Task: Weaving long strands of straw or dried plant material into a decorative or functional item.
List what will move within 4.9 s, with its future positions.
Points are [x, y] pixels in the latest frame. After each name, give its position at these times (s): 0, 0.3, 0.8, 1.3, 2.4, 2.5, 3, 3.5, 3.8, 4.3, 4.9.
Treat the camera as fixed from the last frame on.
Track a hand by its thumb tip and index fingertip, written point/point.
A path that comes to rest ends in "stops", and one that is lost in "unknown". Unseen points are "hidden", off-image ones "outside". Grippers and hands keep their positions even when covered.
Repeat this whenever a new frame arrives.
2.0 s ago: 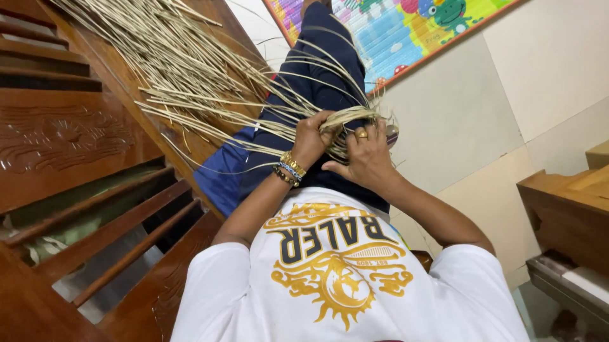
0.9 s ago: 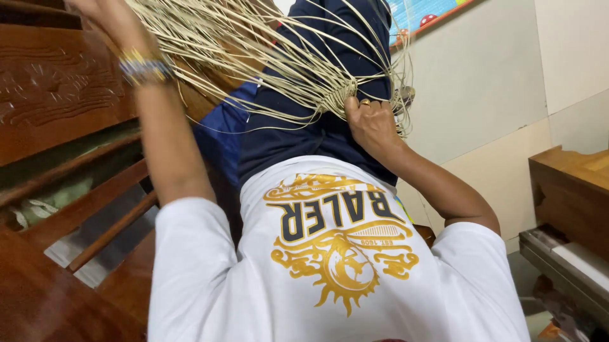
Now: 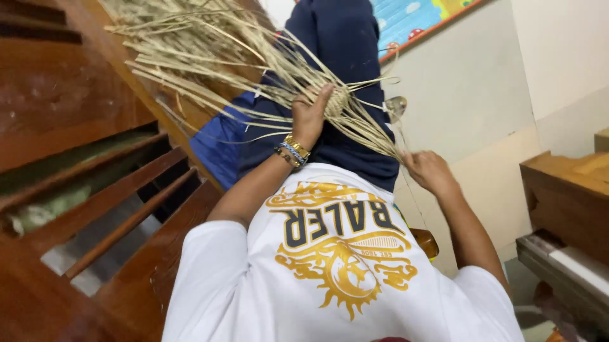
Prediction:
partly woven bundle of straw strands: [328, 97] [333, 101] [326, 102] [330, 103] [314, 106] [319, 108] [321, 91] [321, 86] [325, 91] stops
left hand: [331, 88]/[331, 97] [341, 92]/[340, 97] [305, 73]/[312, 95] unknown
right hand: [406, 148]/[413, 159] [368, 124]/[386, 80] [322, 123]/[346, 80] [330, 122]/[349, 79] [333, 126]/[334, 91] [332, 122]/[334, 87] [329, 118]/[337, 74] [325, 123]/[342, 92] [326, 120]/[337, 97] [342, 80]/[336, 72] [338, 84]/[338, 80]

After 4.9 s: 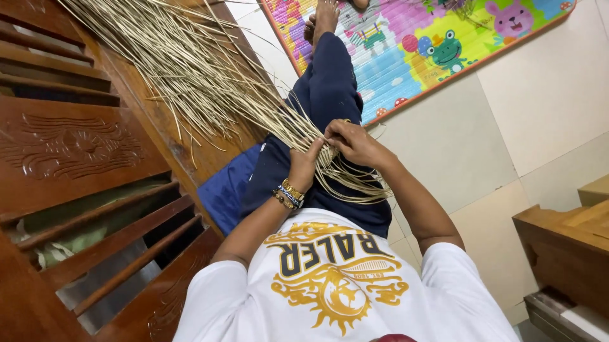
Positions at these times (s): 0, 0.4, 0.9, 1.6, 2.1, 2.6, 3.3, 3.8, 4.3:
left hand: [323, 141]/[320, 140] [323, 138]/[323, 140] [314, 142]/[309, 123] [255, 150]/[257, 147] [310, 161]/[308, 164] [309, 160]/[309, 162] [320, 158]/[317, 159] [319, 152]/[321, 155] [324, 153]/[325, 156]
right hand: [328, 141]/[329, 138] [329, 145]/[330, 141] [330, 147]/[334, 147] [330, 145]/[332, 146] [331, 145]/[334, 146] [332, 143]/[335, 147] [317, 157]/[315, 153] [326, 167]/[328, 169] [331, 163]/[331, 163]

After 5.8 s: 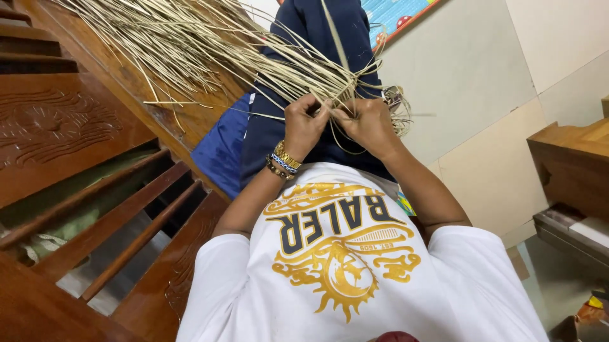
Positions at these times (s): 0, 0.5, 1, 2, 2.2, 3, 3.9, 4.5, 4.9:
right hand: [338, 112]/[340, 114] [321, 104]/[320, 106] [334, 107]/[345, 108] [324, 104]/[322, 95] [333, 98]/[335, 90] [338, 104]/[349, 114] [333, 106]/[330, 103] [338, 114]/[349, 109] [340, 107]/[358, 119]

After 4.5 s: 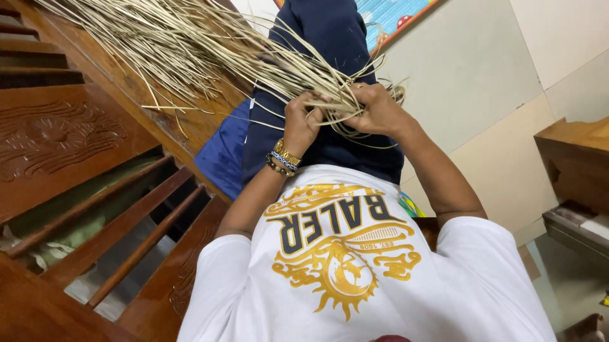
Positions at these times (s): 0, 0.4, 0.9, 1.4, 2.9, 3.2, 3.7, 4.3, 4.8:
left hand: [321, 99]/[324, 104] [328, 101]/[329, 106] [330, 103]/[331, 105] [332, 108]/[329, 105] [327, 109]/[320, 111] [324, 110]/[323, 111] [331, 110]/[326, 108] stops
right hand: [335, 117]/[345, 111] [336, 109]/[355, 120] [336, 104]/[350, 108] [333, 108]/[339, 99] [334, 108]/[335, 103] [332, 113]/[337, 105] [341, 118]/[354, 121] [332, 113]/[330, 111] [337, 108]/[341, 101]

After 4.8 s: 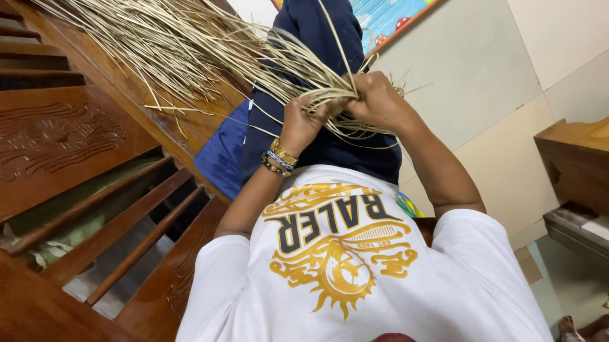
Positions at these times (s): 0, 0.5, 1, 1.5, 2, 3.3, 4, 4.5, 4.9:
partly woven bundle of straw strands: [331, 93] [336, 99] [334, 96] [330, 89] [338, 99] [337, 101] [340, 98] stops
left hand: [331, 105]/[324, 108] [333, 107]/[331, 112] [336, 104]/[335, 105] [334, 107]/[335, 100] [333, 106]/[334, 112] [335, 109]/[336, 112] [335, 110]/[336, 110] stops
right hand: [338, 108]/[342, 101] [346, 114]/[361, 124] [341, 104]/[338, 107] [334, 95]/[336, 91] [346, 112]/[354, 119] [345, 117]/[342, 109] [356, 109]/[355, 98] [356, 111]/[367, 116] [362, 114]/[358, 115]

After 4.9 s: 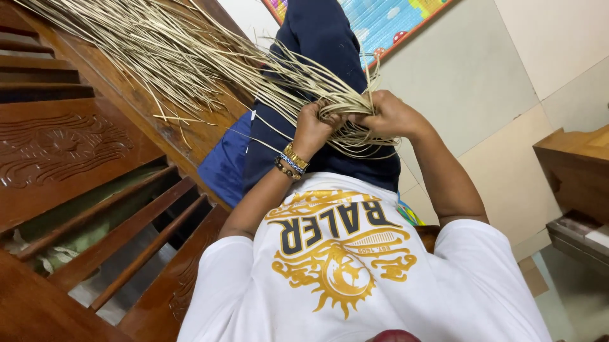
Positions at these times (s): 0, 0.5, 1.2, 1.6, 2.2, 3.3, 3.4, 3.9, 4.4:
partly woven bundle of straw strands: [343, 105] [340, 105] [336, 114] [337, 114] [336, 115] [338, 106] [339, 107] [334, 109] [330, 124]
left hand: [337, 116]/[338, 114] [341, 116]/[330, 97] [334, 114]/[325, 114] [335, 114]/[330, 106] [338, 119]/[332, 114] [335, 119]/[343, 110] [336, 118]/[345, 110] [321, 93]/[328, 80] [163, 53]/[161, 59]
right hand: [361, 120]/[357, 122] [351, 116]/[342, 92] [351, 131]/[355, 126] [344, 136]/[348, 127] [341, 134]/[340, 117] [323, 134]/[346, 104] [323, 137]/[346, 97] [349, 130]/[353, 124] [351, 133]/[354, 134]

